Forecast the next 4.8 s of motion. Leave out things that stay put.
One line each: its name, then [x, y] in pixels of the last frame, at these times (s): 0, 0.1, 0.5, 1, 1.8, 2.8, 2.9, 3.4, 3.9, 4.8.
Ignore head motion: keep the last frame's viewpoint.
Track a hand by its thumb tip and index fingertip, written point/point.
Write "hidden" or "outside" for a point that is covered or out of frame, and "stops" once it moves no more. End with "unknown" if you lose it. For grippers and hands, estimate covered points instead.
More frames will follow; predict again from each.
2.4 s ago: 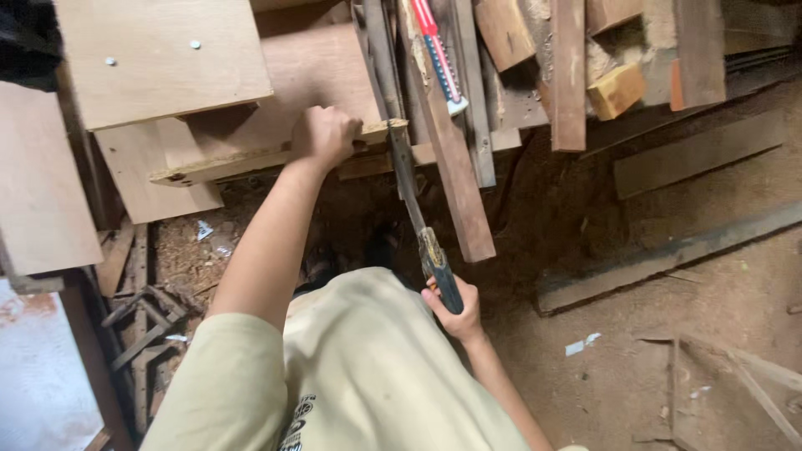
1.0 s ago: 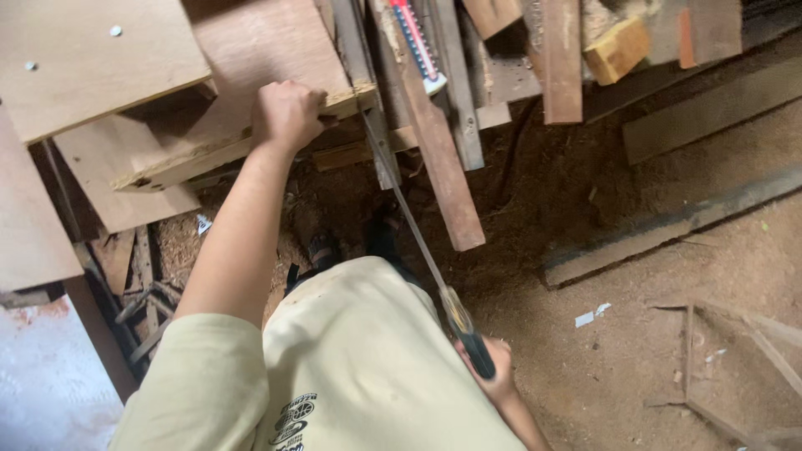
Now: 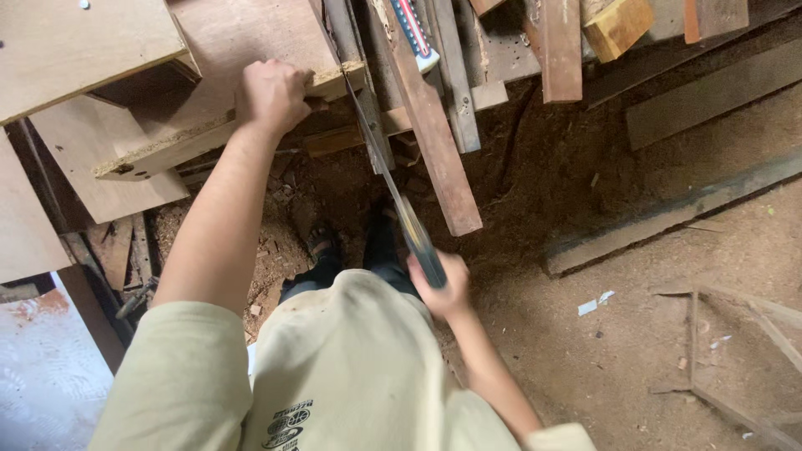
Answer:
hand saw with dark handle: [392, 188] [374, 152] [429, 271] [399, 213] [421, 256] [385, 158] [380, 148] [401, 203] [426, 244] [441, 271]
left hand: [307, 99]/[293, 90] [308, 109]/[285, 94] [313, 110]/[281, 99] [303, 92]/[301, 87] [306, 95]/[292, 99] [301, 89]/[290, 94] [312, 96]/[302, 88] [294, 91]/[290, 96] [309, 96]/[296, 90] [312, 61]/[317, 68]
right hand: [415, 267]/[413, 269] [400, 240]/[398, 237] [456, 354]/[455, 352] [424, 298]/[423, 300] [439, 338]/[440, 339] [406, 240]/[406, 240] [398, 228]/[397, 225] [426, 288]/[425, 288] [454, 340]/[454, 335] [467, 367]/[469, 360]

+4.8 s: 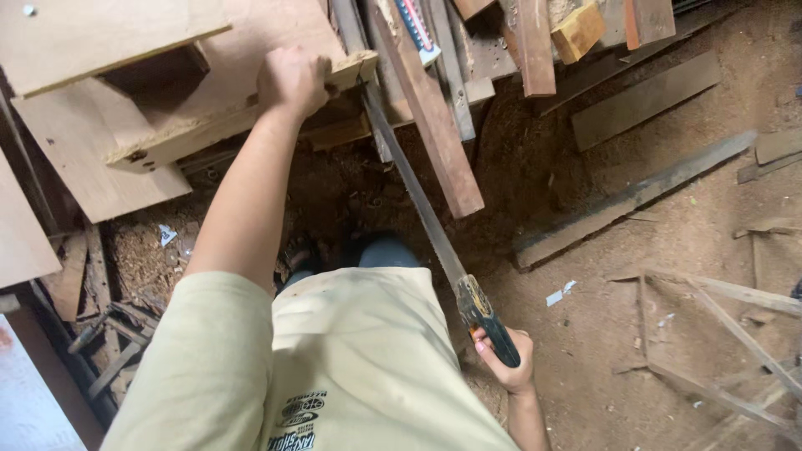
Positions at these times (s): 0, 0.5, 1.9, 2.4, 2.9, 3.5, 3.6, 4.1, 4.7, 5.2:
hand saw with dark handle: [447, 256] [390, 129] [393, 163] [401, 171] [426, 223] [429, 232] [409, 195] [425, 219] [416, 209] [427, 229]
left hand: [323, 58]/[327, 65] [319, 99]/[300, 83] [304, 93]/[303, 77] [320, 106]/[296, 96] [321, 98]/[300, 88] [313, 101]/[290, 87] [314, 101]/[288, 88] [321, 103]/[297, 82] [313, 96]/[285, 87] [313, 103]/[298, 84]
right hand: [480, 342]/[480, 336] [402, 222]/[403, 217] [417, 239]/[419, 238] [426, 246]/[425, 245] [460, 293]/[459, 296] [462, 301]/[461, 300] [437, 266]/[437, 269] [453, 292]/[454, 291] [441, 280]/[441, 284] [453, 302]/[452, 299]

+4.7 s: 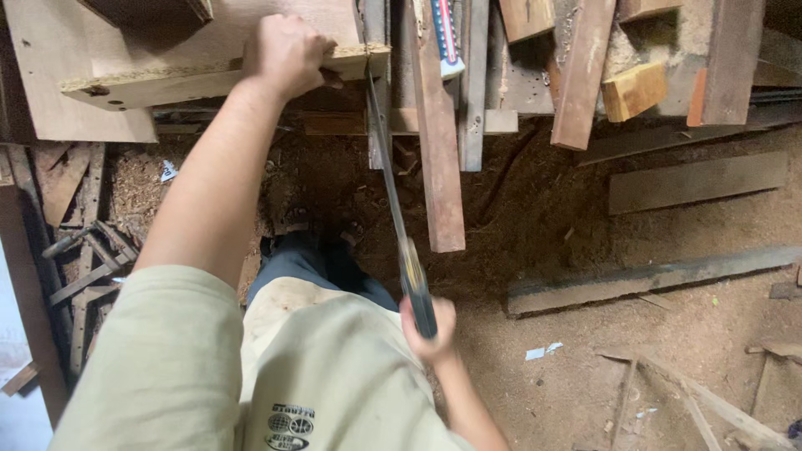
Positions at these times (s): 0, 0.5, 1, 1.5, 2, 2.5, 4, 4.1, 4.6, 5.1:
hand saw with dark handle: [399, 223] [403, 248] [410, 256] [398, 246] [380, 139] [412, 263] [399, 214] [415, 268] [385, 140] [402, 209]
left hand: [324, 72]/[297, 55] [322, 80]/[311, 56] [332, 84]/[305, 63] [322, 76]/[313, 52] [326, 71]/[314, 52] [321, 68]/[292, 54] [329, 80]/[311, 54] [328, 74]/[304, 64] [319, 72]/[320, 53] [323, 70]/[309, 58]
right hand: [403, 308]/[401, 312] [408, 335]/[407, 332] [411, 341]/[409, 338] [404, 335]/[406, 331] [383, 232]/[382, 229] [423, 358]/[420, 358] [403, 307]/[404, 308] [422, 352]/[420, 354] [385, 234]/[383, 231] [412, 294]/[410, 292]

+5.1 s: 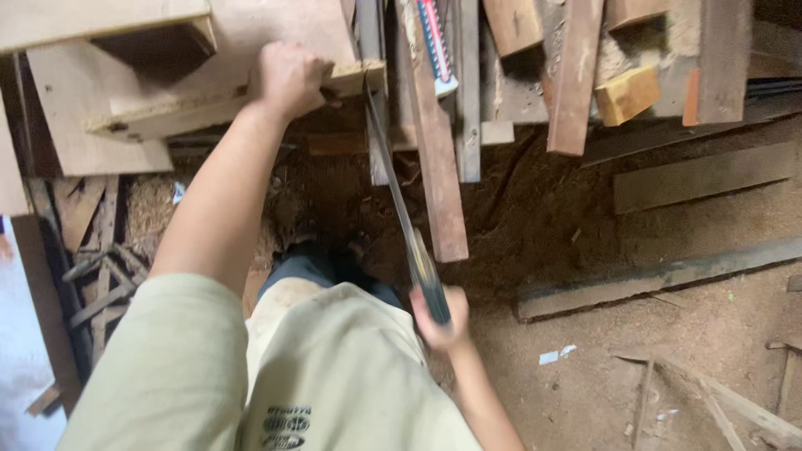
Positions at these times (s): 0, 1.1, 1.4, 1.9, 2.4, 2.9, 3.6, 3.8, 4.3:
hand saw with dark handle: [403, 217] [400, 220] [411, 255] [404, 231] [377, 154] [405, 215] [399, 200] [383, 173] [396, 204]
left hand: [322, 85]/[308, 74] [313, 69]/[320, 62] [307, 59]/[307, 77] [315, 56]/[305, 63] [311, 83]/[304, 59] [316, 77]/[298, 72] [316, 80]/[304, 73] [305, 63]/[297, 75] [311, 81]/[298, 80]
right hand: [417, 299]/[414, 297] [411, 310]/[411, 311] [416, 333]/[416, 342] [418, 312]/[417, 310] [385, 237]/[383, 237] [419, 303]/[419, 308] [410, 283]/[410, 295] [390, 261]/[389, 260] [405, 285]/[402, 286]

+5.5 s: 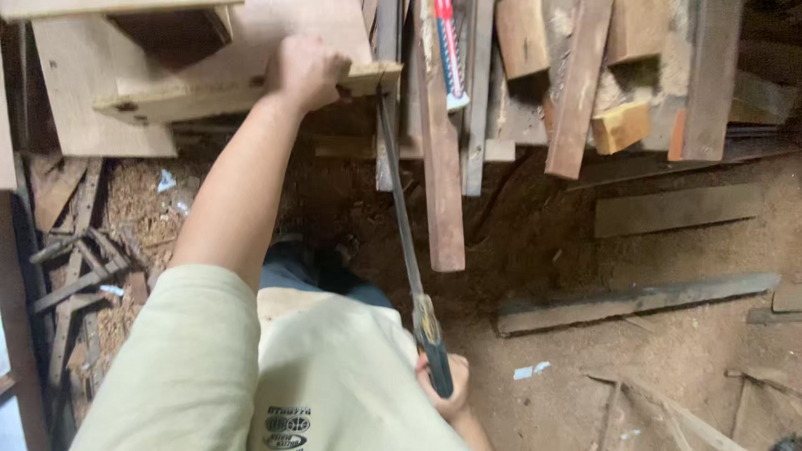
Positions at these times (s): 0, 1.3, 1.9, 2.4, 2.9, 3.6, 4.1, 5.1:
hand saw with dark handle: [414, 273] [399, 199] [392, 166] [420, 284] [386, 215] [399, 213] [403, 195] [403, 283]
left hand: [319, 67]/[310, 74] [336, 77]/[328, 56] [325, 68]/[330, 57] [334, 103]/[320, 77] [321, 94]/[336, 86] [328, 80]/[318, 97] [346, 94]/[328, 87] [336, 97]/[326, 86]
right hand: [421, 367]/[421, 365] [410, 290]/[408, 291] [392, 249]/[392, 250] [437, 371]/[437, 371] [390, 305]/[389, 305] [404, 311]/[404, 307] [407, 307]/[410, 301] [410, 394]/[409, 385]

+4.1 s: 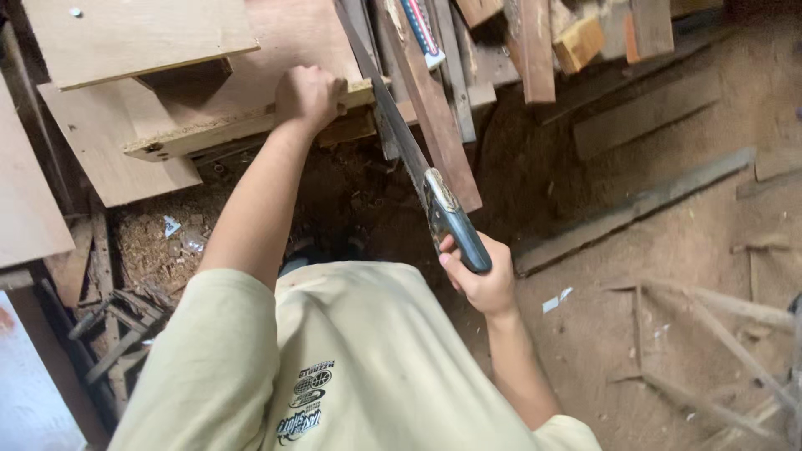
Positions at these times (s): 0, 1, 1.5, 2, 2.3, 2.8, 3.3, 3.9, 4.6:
hand saw with dark handle: [419, 167] [433, 253] [422, 213] [415, 218] [402, 183] [420, 235] [430, 258] [418, 245] [432, 251]
left hand: [338, 101]/[320, 98] [328, 107]/[317, 99] [313, 94]/[308, 117] [317, 96]/[310, 118] [320, 91]/[322, 118] [315, 91]/[317, 109] [328, 93]/[330, 107] [314, 98]/[316, 108] [325, 97]/[324, 117]
right hand: [447, 262]/[449, 256] [467, 345]/[463, 340] [448, 287]/[449, 283] [439, 289]/[442, 287] [427, 255]/[427, 255] [443, 300]/[447, 294] [448, 319]/[450, 319] [435, 303]/[438, 294] [447, 306]/[450, 295]

